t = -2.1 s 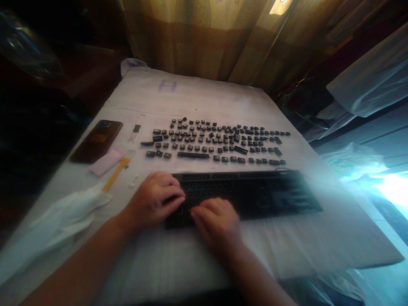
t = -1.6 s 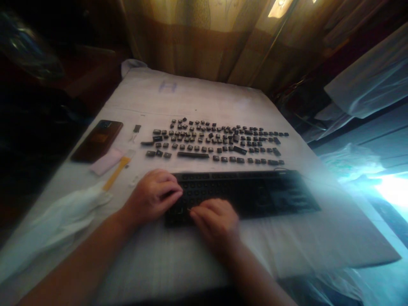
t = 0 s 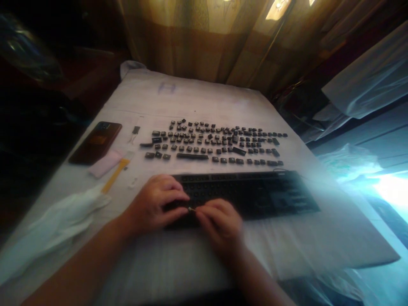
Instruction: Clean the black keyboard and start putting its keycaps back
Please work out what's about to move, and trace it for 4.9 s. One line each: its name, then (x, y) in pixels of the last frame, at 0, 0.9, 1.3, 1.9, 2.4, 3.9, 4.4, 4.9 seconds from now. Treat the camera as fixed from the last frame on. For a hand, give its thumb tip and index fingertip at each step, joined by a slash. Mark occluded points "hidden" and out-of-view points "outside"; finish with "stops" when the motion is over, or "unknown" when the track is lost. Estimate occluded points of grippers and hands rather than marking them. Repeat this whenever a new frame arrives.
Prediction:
thin wooden toothpick: (193, 209) (195, 211) (196, 212) (206, 220) (209, 218) (222, 233) (227, 237) (219, 231)
small white cotton wad: (133, 183) (133, 183) (133, 183) (133, 183) (150, 190) (210, 227) (214, 228) (207, 225)
left hand: (187, 205)/(188, 199) (191, 209)/(192, 210) (189, 208)/(186, 215) (115, 198)/(125, 192) (144, 189)/(145, 193) (215, 225)/(213, 237) (219, 227)/(213, 245) (220, 225)/(207, 236)
right hand: (201, 211)/(196, 212) (204, 212)/(198, 214) (205, 212)/(198, 216) (213, 224)/(207, 226) (218, 223)/(209, 224) (229, 235)/(222, 241) (231, 241)/(227, 226) (226, 232)/(222, 239)

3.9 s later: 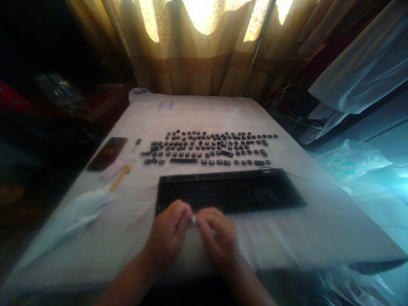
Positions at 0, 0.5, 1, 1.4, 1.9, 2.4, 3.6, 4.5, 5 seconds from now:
thin wooden toothpick: (196, 219) (198, 221) (194, 218) (178, 203) (128, 187) (176, 207) (189, 218) (191, 212) (186, 205)
small white cotton wad: (193, 219) (195, 220) (191, 218) (187, 214) (183, 210) (179, 207) hidden (189, 214) (186, 208)
left hand: (190, 213)/(190, 224) (192, 214)/(189, 230) (190, 210)/(187, 224) (171, 196)/(167, 203) (131, 185)/(123, 188) (174, 206)/(174, 204) (186, 218)/(184, 225) (160, 194)/(158, 201) (143, 167)/(148, 178)
right hand: (200, 220)/(193, 224) (200, 224)/(197, 212) (199, 219)/(196, 225) (185, 223)/(181, 227) (154, 205)/(144, 190) (178, 209)/(173, 210) (193, 219)/(191, 228) (196, 211)/(192, 217) (190, 206)/(186, 210)

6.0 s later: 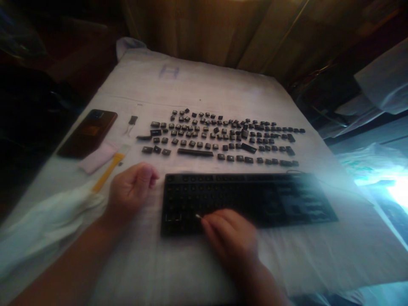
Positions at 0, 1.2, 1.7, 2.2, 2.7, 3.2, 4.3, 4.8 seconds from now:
thin wooden toothpick: (201, 218) (211, 217) (210, 217) (223, 218) (218, 216) (218, 215) (228, 214) (227, 216)
small white cotton wad: (198, 216) (207, 215) (207, 216) (218, 216) (215, 214) (215, 213) (224, 213) (224, 214)
right hand: (206, 219)/(203, 226) (216, 217)/(212, 224) (214, 216)/(214, 229) (230, 217)/(226, 227) (222, 216)/(218, 221) (224, 217)/(217, 218) (235, 215)/(230, 219) (232, 214)/(232, 225)

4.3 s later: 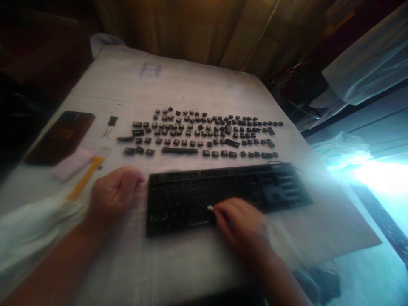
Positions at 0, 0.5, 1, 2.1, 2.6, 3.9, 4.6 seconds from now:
thin wooden toothpick: (214, 208) (212, 210) (217, 218) (200, 226) (200, 224) (199, 232) (209, 230)
small white cotton wad: (210, 207) (209, 209) (211, 215) (195, 223) (195, 223) (195, 232) hidden
left hand: (136, 173)/(140, 184) (136, 173)/(140, 184) (170, 203)/(165, 197) (194, 229)/(192, 226) (193, 229)/(195, 225) (188, 230)/(192, 235) (192, 233)/(201, 235)
right hand: (219, 208)/(215, 213) (216, 207)/(217, 218) (223, 215)/(220, 225) (209, 227)/(205, 238) (209, 223)/(204, 235) (206, 229)/(203, 248) (194, 229)/(200, 234)

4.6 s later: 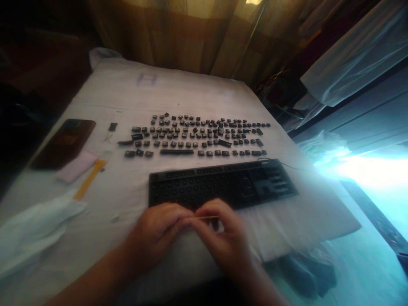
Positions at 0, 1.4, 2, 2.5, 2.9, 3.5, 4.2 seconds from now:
thin wooden toothpick: (205, 218) (195, 230) (226, 200) (223, 200) (221, 199) (229, 200) (229, 197)
small white cotton wad: hidden (193, 228) (223, 199) (220, 198) (219, 198) (226, 198) (226, 196)
left hand: (190, 221)/(198, 223) (188, 227)/(186, 239) (163, 198)/(171, 188) (152, 186)/(158, 179) stops
right hand: (191, 217)/(197, 221) (200, 230)/(193, 237) (234, 200)/(228, 204) (227, 199)/(223, 206) (224, 197)/(223, 209) (234, 197)/(233, 210) (233, 195)/(231, 205)

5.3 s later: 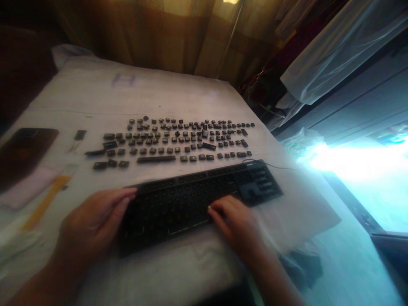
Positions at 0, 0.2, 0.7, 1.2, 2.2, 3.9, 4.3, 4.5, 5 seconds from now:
thin wooden toothpick: (211, 208) (212, 208) (224, 205) (218, 205) (229, 201) (238, 199) (236, 199) (233, 198) hidden
small white cotton wad: (209, 207) (210, 207) (221, 204) (216, 204) (226, 200) (235, 198) (234, 198) (230, 197) hidden
right hand: (213, 207)/(212, 212) (216, 206)/(213, 212) (227, 204)/(224, 209) (222, 204)/(217, 208) (231, 199)/(229, 205) (242, 196)/(239, 203) (241, 196)/(238, 202) (234, 199)/(229, 202) (125, 250)/(128, 257)

